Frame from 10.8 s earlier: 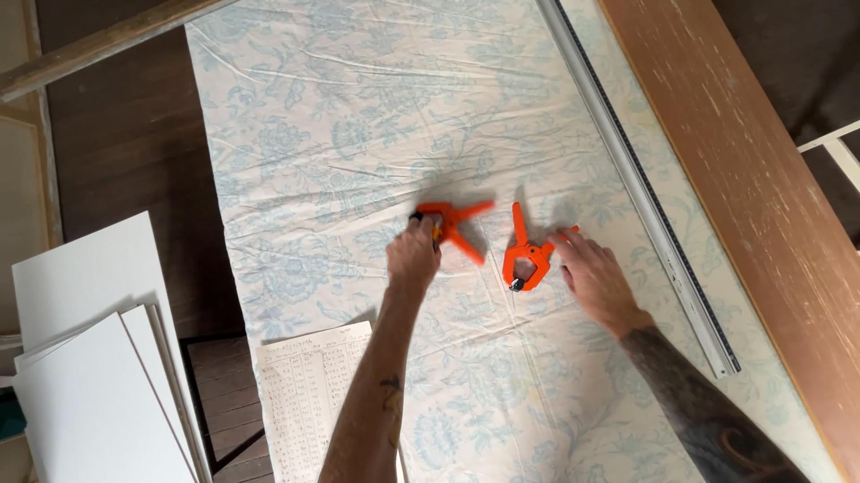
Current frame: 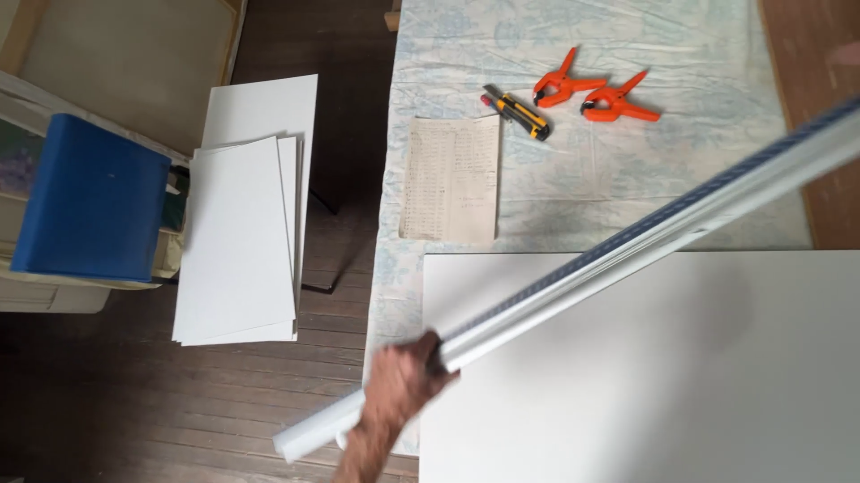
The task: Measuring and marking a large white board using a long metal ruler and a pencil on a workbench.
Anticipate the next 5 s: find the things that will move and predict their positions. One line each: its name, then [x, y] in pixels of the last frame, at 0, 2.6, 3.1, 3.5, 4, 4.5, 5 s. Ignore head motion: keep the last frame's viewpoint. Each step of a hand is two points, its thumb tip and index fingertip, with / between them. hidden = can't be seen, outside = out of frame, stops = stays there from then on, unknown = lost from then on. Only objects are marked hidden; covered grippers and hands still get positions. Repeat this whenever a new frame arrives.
long metal ruler: [591, 272] [594, 261] [606, 259] [611, 259] [641, 264] [652, 260] [643, 256]
left hand: [443, 349]/[434, 354] [492, 283]/[482, 267] [491, 281]/[477, 270] stops

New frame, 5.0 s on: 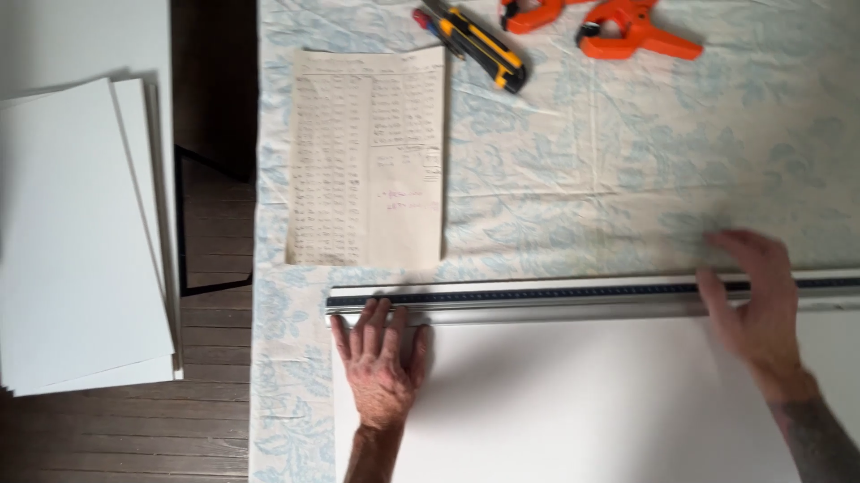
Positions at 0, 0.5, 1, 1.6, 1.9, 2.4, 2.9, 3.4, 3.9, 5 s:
long metal ruler: [665, 298] [592, 292] [579, 300] [660, 295] [650, 296] [646, 298] [639, 300] stops
red and blue pencil: [438, 32] [440, 28] [576, 126] [754, 255] [731, 260] [721, 274] [706, 268] stops
right hand: [706, 271]/[713, 240] [461, 36]/[455, 30] [517, 43]/[522, 66] [703, 266]/[701, 261] [685, 268]/[680, 268] [675, 282]/[674, 280] [669, 280]/[670, 276] [668, 283]/[671, 282] [671, 283]/[676, 285] [665, 285]/[668, 283]

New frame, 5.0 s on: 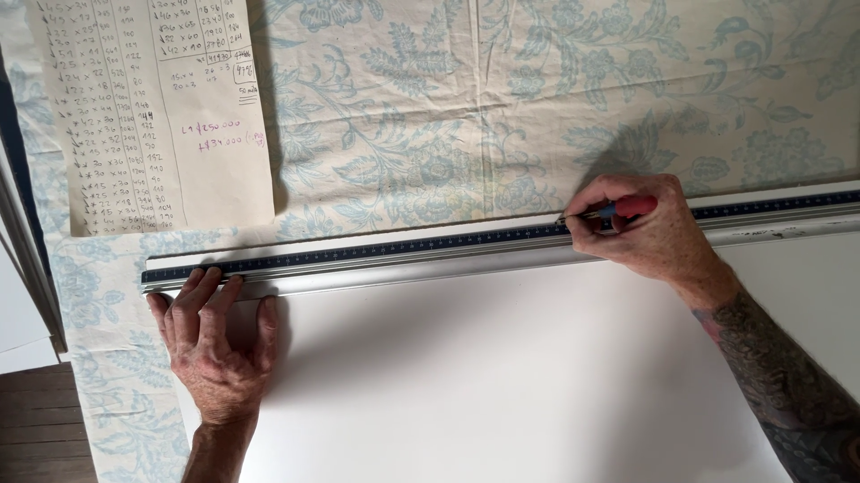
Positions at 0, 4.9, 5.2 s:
long metal ruler: [544, 244] [532, 443] [546, 480]
red and blue pencil: [611, 211] hidden outside
left hand: [267, 303]/[237, 282] outside outside
right hand: [571, 225]/[573, 224] [667, 399]/[659, 383] [650, 473]/[637, 456]

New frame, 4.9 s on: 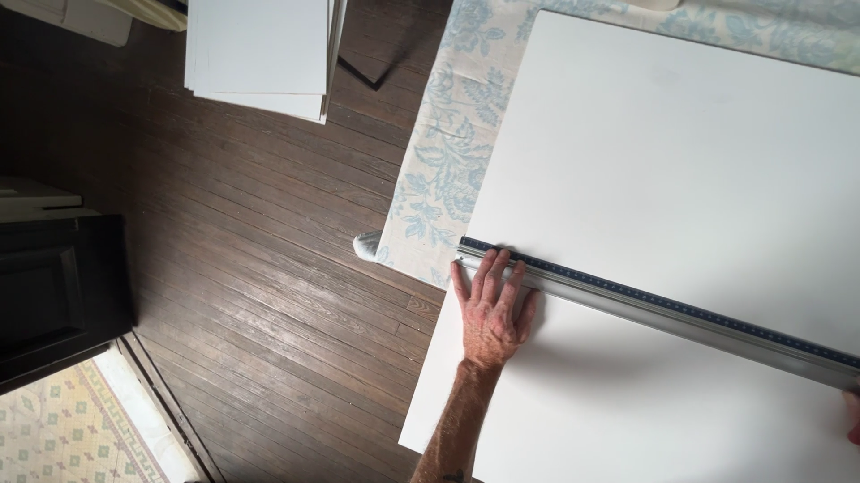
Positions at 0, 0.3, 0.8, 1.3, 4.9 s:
long metal ruler: [726, 335] [748, 346] [737, 341] [741, 348] [807, 199]
red and blue pencil: hidden [850, 414] outside outside hidden
large white board: [665, 268] [665, 268] [665, 268] [665, 268] [815, 245]
left hand: [538, 291]/[527, 263] [529, 296]/[521, 267] [527, 290]/[516, 261] [530, 290]/[518, 263] [434, 230]/[445, 276]
right hand: [852, 377]/[845, 364] [844, 404]/[846, 380] [835, 349]/[836, 346] [815, 348]/[827, 343] unknown

